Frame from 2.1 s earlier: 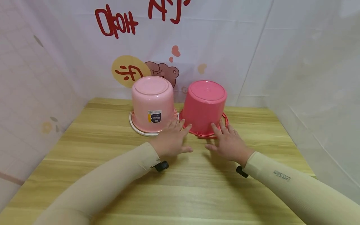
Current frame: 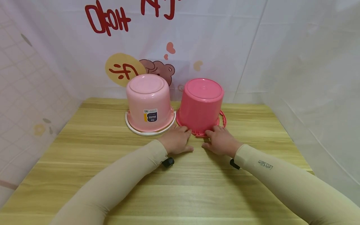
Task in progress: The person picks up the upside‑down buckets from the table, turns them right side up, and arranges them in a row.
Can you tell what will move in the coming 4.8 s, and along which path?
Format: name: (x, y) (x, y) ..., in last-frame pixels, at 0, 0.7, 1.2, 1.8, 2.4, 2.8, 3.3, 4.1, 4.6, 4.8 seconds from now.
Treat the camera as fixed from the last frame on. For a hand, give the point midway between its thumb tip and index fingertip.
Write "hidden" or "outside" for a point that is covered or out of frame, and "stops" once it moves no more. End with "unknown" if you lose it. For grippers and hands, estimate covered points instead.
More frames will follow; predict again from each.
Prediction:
dark pink bucket: (200, 107) (200, 107) (200, 108) (201, 106) (203, 101) (202, 98) (202, 95) (202, 96) (203, 101) (204, 105)
left hand: (193, 141) (193, 142) (193, 140) (193, 135) (194, 125) (194, 120) (193, 115) (194, 105) (194, 101) (194, 100)
right hand: (205, 142) (206, 142) (207, 143) (208, 140) (210, 131) (209, 124) (207, 116) (207, 105) (208, 101) (208, 101)

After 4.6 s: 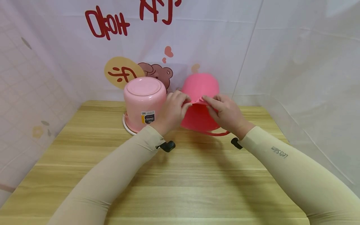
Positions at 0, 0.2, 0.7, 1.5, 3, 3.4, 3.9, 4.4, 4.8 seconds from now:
dark pink bucket: (200, 103) (201, 106) (199, 117) (201, 119) (203, 112) (204, 111) (201, 109) stops
left hand: (191, 103) (191, 102) (191, 102) (189, 98) (181, 98) (182, 96) (178, 94) (183, 100) (186, 109)
right hand: (205, 103) (206, 102) (209, 101) (213, 98) (223, 88) (225, 90) (224, 94) stops

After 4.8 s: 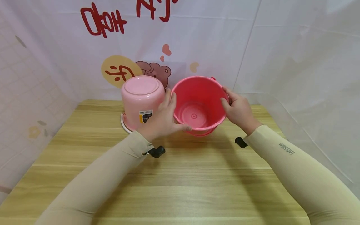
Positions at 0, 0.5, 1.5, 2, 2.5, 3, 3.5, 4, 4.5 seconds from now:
right hand: (222, 92) (219, 96) (210, 103) (211, 101) (212, 100) (211, 97) (213, 95) (210, 93) (207, 92)

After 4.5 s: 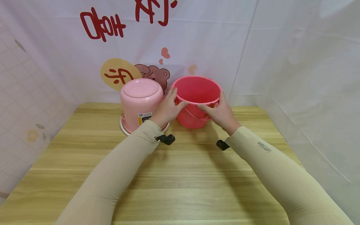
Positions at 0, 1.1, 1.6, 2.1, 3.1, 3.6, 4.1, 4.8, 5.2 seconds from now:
left hand: (183, 93) (180, 96) (167, 117) (143, 136) (131, 139) stops
right hand: (206, 94) (209, 98) (202, 114) (178, 135) (157, 139) stops

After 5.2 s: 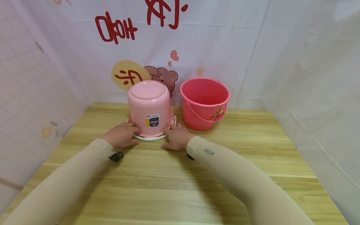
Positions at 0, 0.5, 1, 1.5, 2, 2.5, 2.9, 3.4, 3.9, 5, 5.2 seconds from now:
light pink bucket with white handle: (150, 109) (151, 109) (151, 105) (150, 103) (149, 100) (149, 98) (149, 98) (150, 100) (150, 104) (149, 117) (149, 117)
left hand: (139, 140) (140, 137) (138, 130) (136, 128) (134, 124) (132, 120) (130, 117) (130, 114) (132, 108) (134, 104) (133, 103)
right hand: (162, 139) (161, 137) (161, 131) (162, 129) (164, 125) (162, 119) (161, 118) (160, 117) (161, 112) stops

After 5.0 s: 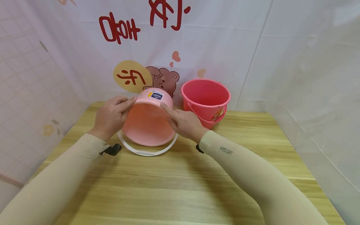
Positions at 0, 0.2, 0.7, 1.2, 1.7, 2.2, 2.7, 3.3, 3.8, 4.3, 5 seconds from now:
light pink bucket with white handle: (150, 117) (150, 117) (150, 117) (150, 117) (149, 116) (149, 114) (149, 113) (149, 111) (148, 110) (148, 108) (146, 107)
left hand: (136, 103) (135, 102) (130, 102) (128, 100) (126, 97) (128, 94) (125, 96) (122, 95) stops
right hand: (164, 113) (163, 112) (165, 105) (166, 102) (168, 103) (169, 103) (170, 100) (171, 99) (171, 104) (170, 111) (167, 111)

